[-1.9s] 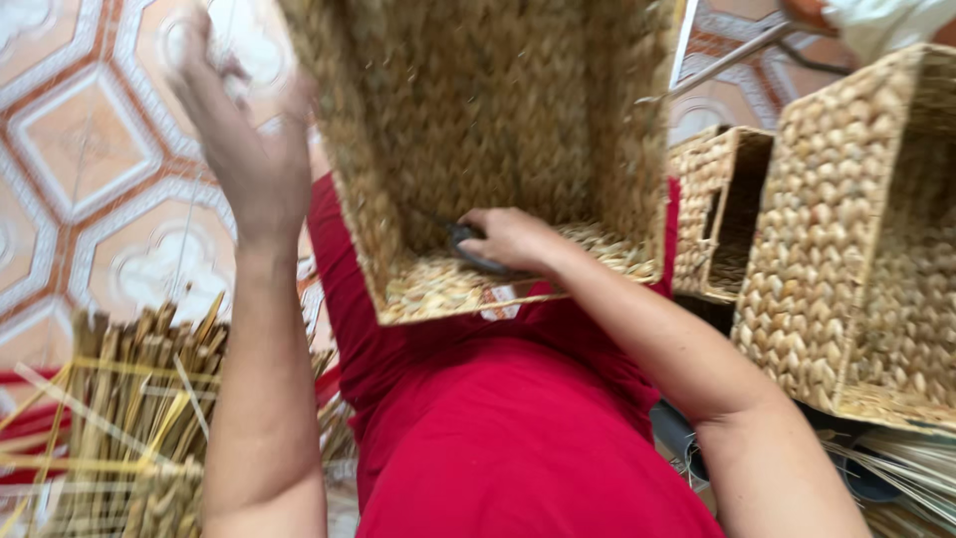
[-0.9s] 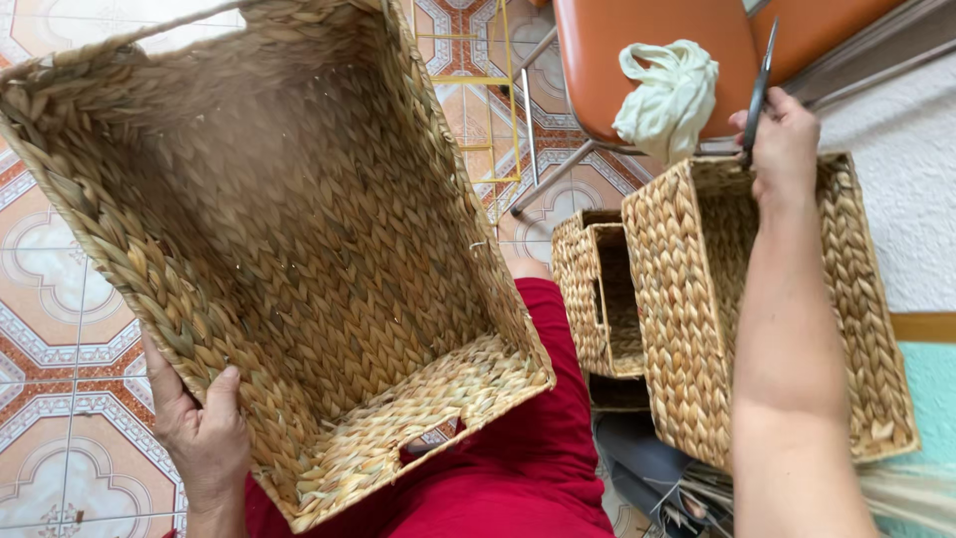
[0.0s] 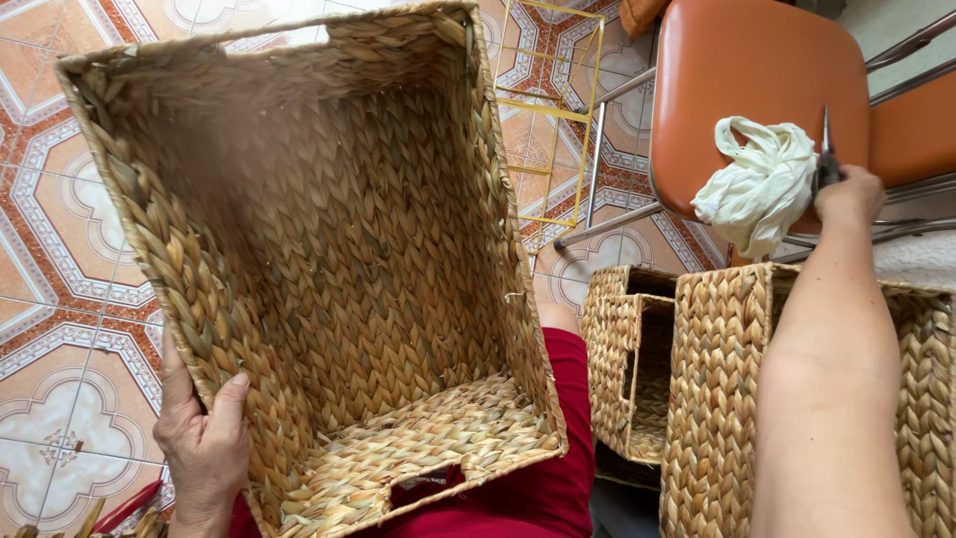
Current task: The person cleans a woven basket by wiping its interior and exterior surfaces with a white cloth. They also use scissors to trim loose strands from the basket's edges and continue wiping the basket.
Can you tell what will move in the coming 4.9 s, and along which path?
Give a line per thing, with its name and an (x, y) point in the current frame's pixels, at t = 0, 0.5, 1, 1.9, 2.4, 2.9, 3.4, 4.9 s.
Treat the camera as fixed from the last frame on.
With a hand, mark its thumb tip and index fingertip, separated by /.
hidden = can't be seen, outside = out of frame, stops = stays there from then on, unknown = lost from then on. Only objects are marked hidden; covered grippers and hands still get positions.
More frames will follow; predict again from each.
large rectangular woven basket: (329, 262) (327, 266) (339, 279) (448, 287) (452, 346) (464, 309) (414, 340) (412, 323)
white cloth: (757, 182) (743, 171) (719, 149) (575, 432) (568, 519) (425, 423) (407, 415) (495, 362)
right hand: (824, 180)/(838, 162) (732, 173)/(764, 124) (707, 155)/(743, 99) (639, 337)/(621, 305) (569, 460)/(590, 417) (458, 416)/(452, 378) (447, 396)/(430, 363) (530, 370)/(522, 329)

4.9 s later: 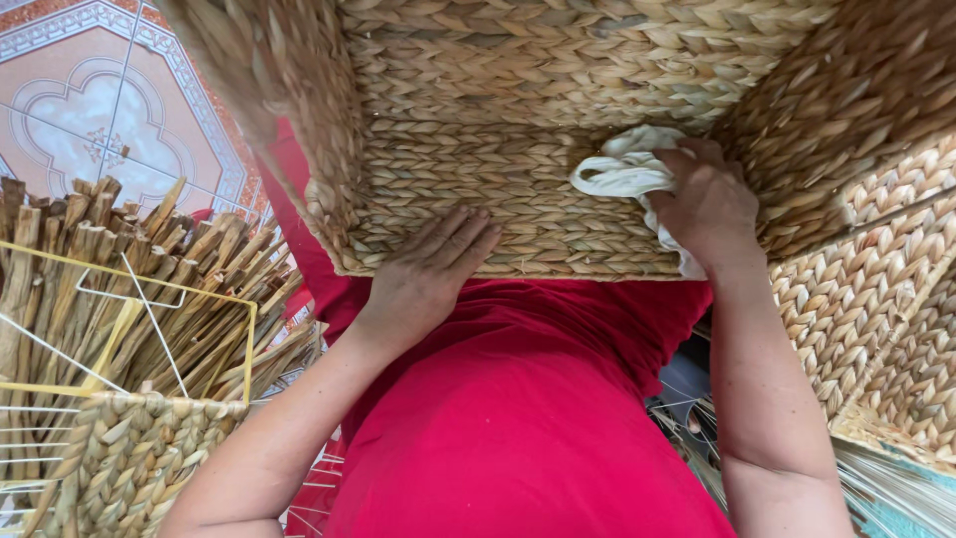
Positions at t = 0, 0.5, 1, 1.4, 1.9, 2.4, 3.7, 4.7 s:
white cloth: (635, 172) (615, 166) (549, 200) (540, 191) (554, 211) (478, 228) (626, 167) (610, 231)
left hand: (458, 263)/(491, 227) (456, 261)/(490, 227) (438, 258)/(457, 219) (420, 249)/(437, 208) (426, 269)/(443, 204) (427, 254)/(435, 228) (426, 255)/(455, 220) (418, 256)/(451, 221)
right hand: (646, 201)/(653, 153) (628, 192)/(632, 146) (572, 231)/(560, 190) (550, 227)/(544, 177) (586, 245)/(563, 203) (521, 256)/(488, 212) (630, 180)/(630, 133) (632, 247)/(620, 200)

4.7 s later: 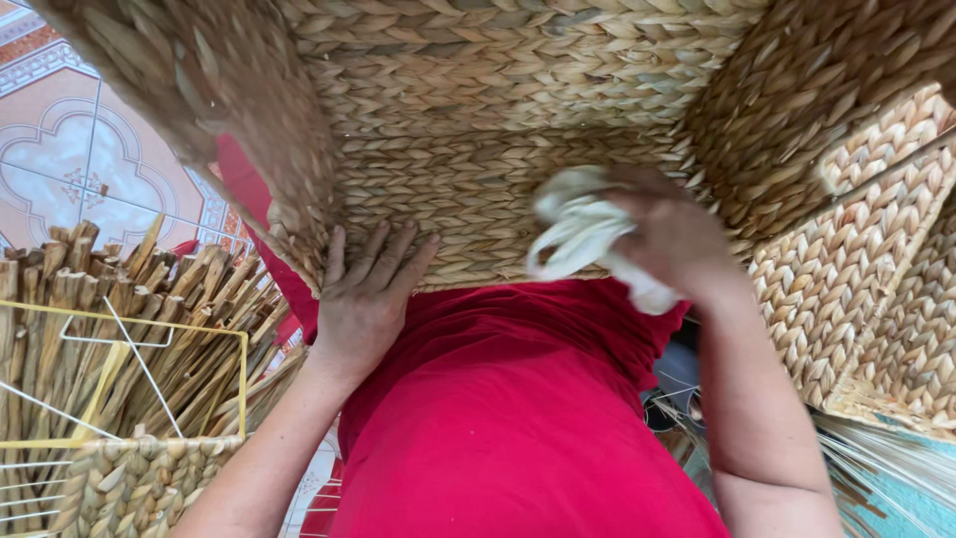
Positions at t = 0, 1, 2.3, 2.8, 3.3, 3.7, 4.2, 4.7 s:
large rectangular woven basket: (515, 97) (546, 66) (548, 33) (550, 50) (545, 31) (555, 36) (560, 56) (564, 51)
white cloth: (590, 232) (606, 248) outside (382, 68) (645, 68) (633, 45) (496, 56) (489, 115)
left hand: (403, 272)/(431, 236) (244, 56)/outside (265, 56)/outside (258, 83)/outside (268, 69)/outside (285, 45)/outside (275, 63)/outside (277, 69)/outside
right hand: (612, 246)/(596, 201) (633, 297)/(607, 237) (696, 7)/outside (421, 98)/(368, 54) (653, 82)/(666, 48) (623, 70)/(694, 5) (519, 91)/(501, 7) (506, 136)/(477, 127)

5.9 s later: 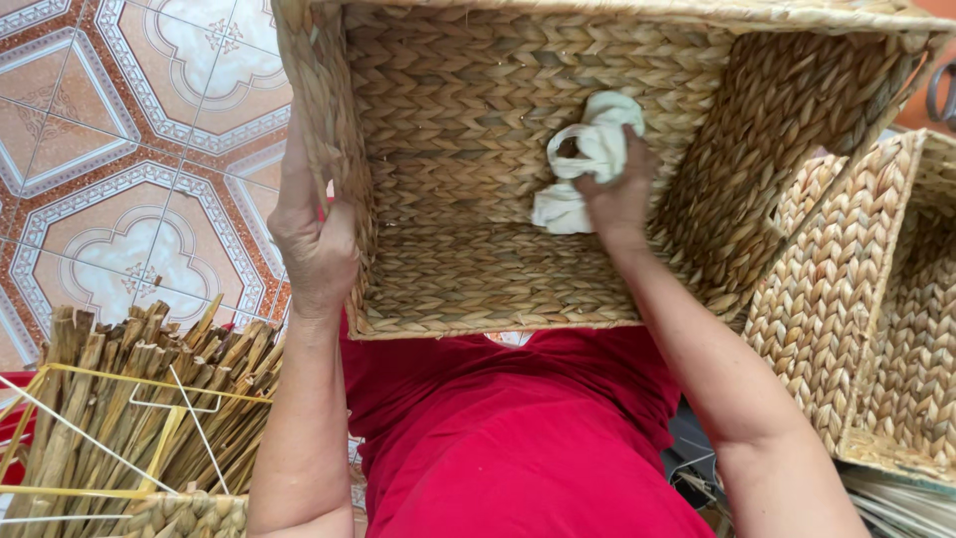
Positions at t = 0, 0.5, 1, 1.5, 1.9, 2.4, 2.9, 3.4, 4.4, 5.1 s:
large rectangular woven basket: (553, 157) (560, 165) (566, 167) (570, 173) (560, 162) (535, 154) (550, 154) (535, 156) (487, 170) (491, 141)
white cloth: (590, 161) (593, 79) (526, 77) (430, 86) (415, 101) (602, 92) (418, 158) (499, 168) (455, 208) (374, 113)
left hand: (341, 195)/(305, 113) (343, 207)/(305, 116) (336, 201)/(292, 116) (342, 212)/(298, 121) (341, 211)/(307, 120) (329, 216)/(282, 124) (337, 208)/(292, 118) (331, 209)/(284, 125) (321, 205)/(260, 131) (324, 210)/(271, 135)
right hand: (581, 176)/(631, 125) (562, 112)/(619, 54) (499, 120)/(545, 45) (462, 115)/(439, 36) (421, 128)/(419, 45) (621, 108)/(631, 31) (435, 195)/(396, 138) (526, 196)/(491, 144) (464, 226)/(430, 207) (401, 114)/(339, 58)

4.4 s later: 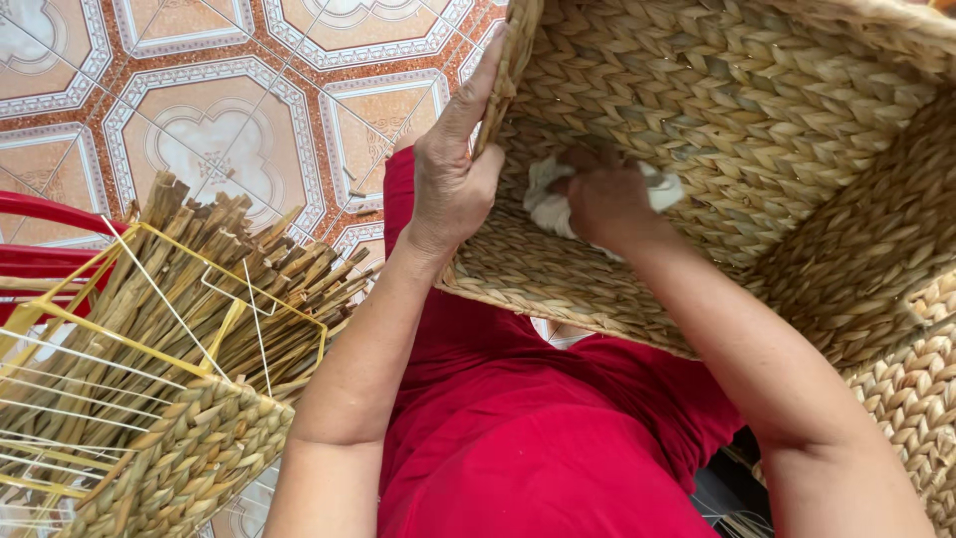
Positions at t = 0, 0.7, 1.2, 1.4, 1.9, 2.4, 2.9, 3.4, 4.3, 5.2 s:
large rectangular woven basket: (695, 172) (712, 144) (713, 132) (713, 123) (710, 138) (716, 150) (734, 171) (720, 163) (724, 177) (706, 197)
white cloth: (575, 194) (551, 72) (562, 61) (564, 60) (607, 77) (658, 86) (778, 172) (770, 138) (799, 197) (672, 250)
left hand: (489, 144)/(497, 49) (488, 151)/(499, 56) (487, 149)/(501, 54) (488, 148)/(499, 53) (486, 155)/(499, 53) (488, 155)/(499, 60) (498, 145)/(514, 46) (493, 151)/(513, 51) (502, 141)/(523, 35) (504, 127)/(535, 39)
right hand: (578, 215)/(550, 184) (574, 83)/(549, 3) (581, 51)/outside (591, 65)/outside (625, 82)/outside (687, 83)/(717, 7) (811, 184)/(870, 164) (822, 131)/(825, 137) (819, 223)/(877, 163) (699, 289)/(686, 238)

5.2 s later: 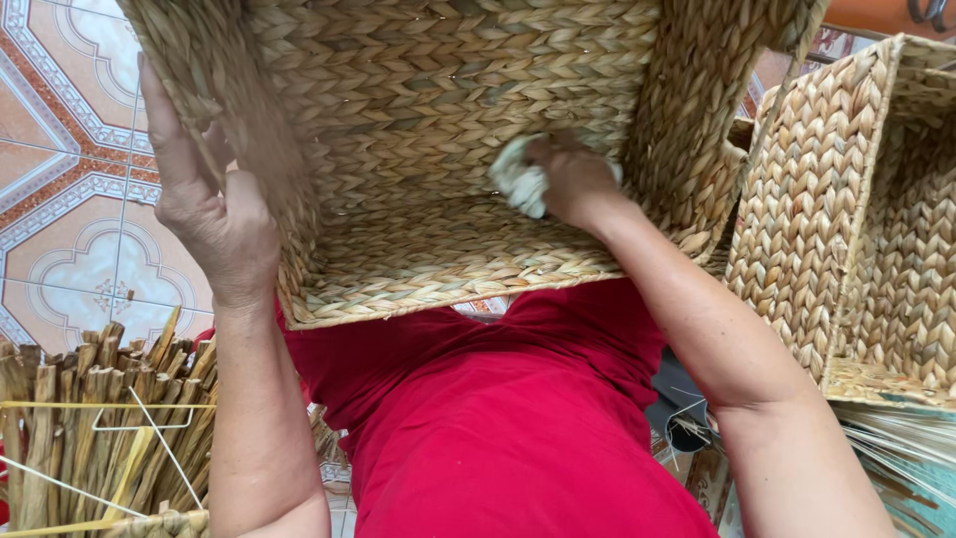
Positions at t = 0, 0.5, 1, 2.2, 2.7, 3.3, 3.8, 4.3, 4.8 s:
large rectangular woven basket: (463, 127) (469, 127) (479, 115) (479, 139) (485, 141) (481, 106) (474, 113) (481, 119) (473, 122)
dark metal scissors: (929, 9) (929, 9) (929, 9) outside hidden hidden (622, 214) (618, 211) (627, 218)
white cloth: (526, 173) (454, 119) (404, 137) stops
left hand: (233, 164)/(153, 81) (236, 163)/(158, 85) (240, 145)/(166, 53) (553, 198)/(548, 194) (558, 204)/(559, 196) (560, 175)/(556, 167) (569, 171)/(562, 161) (571, 169)/(568, 162) (551, 135)/(545, 130)
right hand: (564, 197)/(531, 156) (463, 139)/(498, 63) (488, 279)/(481, 246) outside unknown

